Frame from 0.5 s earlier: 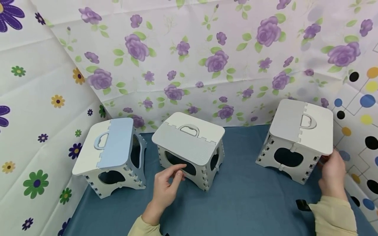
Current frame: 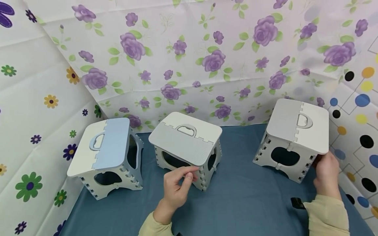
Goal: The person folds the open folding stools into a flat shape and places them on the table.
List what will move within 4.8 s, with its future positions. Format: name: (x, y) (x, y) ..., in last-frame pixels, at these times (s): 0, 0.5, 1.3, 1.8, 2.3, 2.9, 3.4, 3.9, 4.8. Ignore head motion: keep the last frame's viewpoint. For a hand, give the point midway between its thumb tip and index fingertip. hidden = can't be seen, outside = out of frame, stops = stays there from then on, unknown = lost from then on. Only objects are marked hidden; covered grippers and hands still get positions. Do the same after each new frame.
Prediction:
grey and white folding stool: (294, 138) (294, 139) (295, 140) (291, 141) (286, 142) (280, 143) (276, 143) (277, 143) (276, 148)
left hand: (193, 169) (212, 169) (223, 168) (232, 170) (236, 167) (243, 167) (241, 167) (242, 168) (242, 171)

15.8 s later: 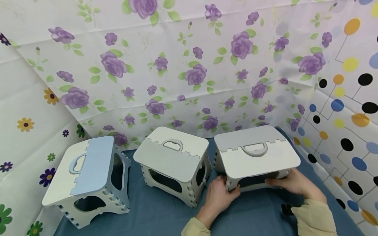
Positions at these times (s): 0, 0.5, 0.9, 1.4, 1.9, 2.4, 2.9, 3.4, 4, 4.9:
grey and white folding stool: (255, 158) (254, 158) (255, 158) (258, 165) (257, 163) (256, 160) (254, 157) (255, 158) stops
left hand: (233, 182) (232, 181) (232, 180) (232, 181) (231, 176) (227, 178) (221, 170) (222, 171) stops

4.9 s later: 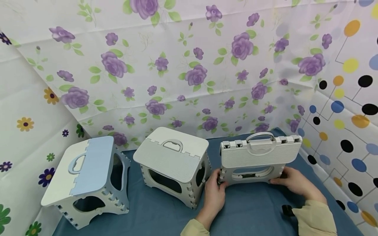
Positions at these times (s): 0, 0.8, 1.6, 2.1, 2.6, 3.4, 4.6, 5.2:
grey and white folding stool: (258, 160) (248, 157) (248, 165) (254, 163) (262, 160) stops
left hand: (223, 173) (226, 174) (228, 181) (233, 179) (238, 178) (243, 181) (239, 180) (238, 177)
right hand: (267, 173) (270, 172) (272, 172) (279, 170) (286, 169) (293, 168) (293, 169) (289, 167)

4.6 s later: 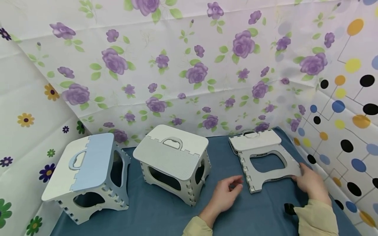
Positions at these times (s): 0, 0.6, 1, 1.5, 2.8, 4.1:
left hand: (239, 178) (237, 176) (236, 178) (202, 183) (124, 152) (146, 158)
right hand: (292, 169) (288, 166) (283, 154) (271, 145) (215, 158) (181, 175)

